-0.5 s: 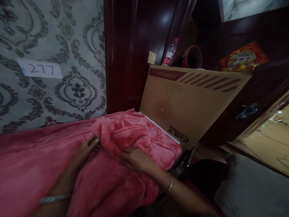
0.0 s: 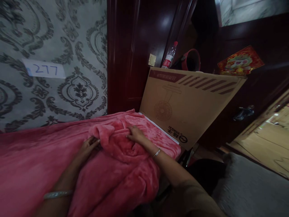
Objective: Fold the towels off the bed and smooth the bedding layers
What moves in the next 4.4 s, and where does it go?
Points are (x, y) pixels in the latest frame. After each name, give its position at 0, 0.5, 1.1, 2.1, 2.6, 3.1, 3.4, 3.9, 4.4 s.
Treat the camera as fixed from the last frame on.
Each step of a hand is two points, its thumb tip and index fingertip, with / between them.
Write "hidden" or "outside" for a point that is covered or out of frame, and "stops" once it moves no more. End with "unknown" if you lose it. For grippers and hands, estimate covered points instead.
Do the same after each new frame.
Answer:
pink fleece towel: (102, 169) (106, 165) (106, 165) (101, 167) (99, 173) (93, 178) (87, 179) (79, 187) (74, 193)
left hand: (103, 140)/(103, 137) (102, 139)/(101, 135) (103, 140)/(102, 136) (95, 135)/(99, 137) unknown
right hand: (127, 134)/(126, 126) (171, 118)/(173, 115) (164, 124)/(164, 121) (115, 194)/(106, 199) (122, 132)/(120, 131) (135, 127)/(134, 128) (119, 126)/(118, 124) (91, 145)/(89, 144) (81, 145)/(76, 140)

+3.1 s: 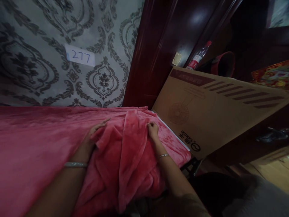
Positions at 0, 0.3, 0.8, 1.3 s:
pink fleece towel: (106, 160) (102, 159) (95, 164) (92, 167)
left hand: (106, 124)/(109, 120) (97, 119)/(107, 116) (102, 124)/(104, 122) (101, 126)/(106, 121)
right hand: (148, 123)/(146, 124) (135, 118)/(134, 117) (109, 131)/(107, 129) (101, 128)/(97, 123)

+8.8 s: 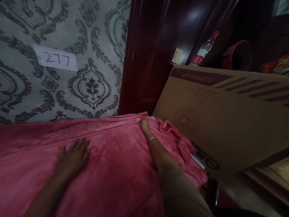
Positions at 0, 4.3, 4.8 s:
pink fleece towel: (106, 169) (74, 210) (77, 205)
left hand: (90, 148)/(90, 142) (97, 143)/(99, 138) unknown
right hand: (141, 122)/(140, 121) (116, 195)/(120, 168) (116, 203)/(118, 174)

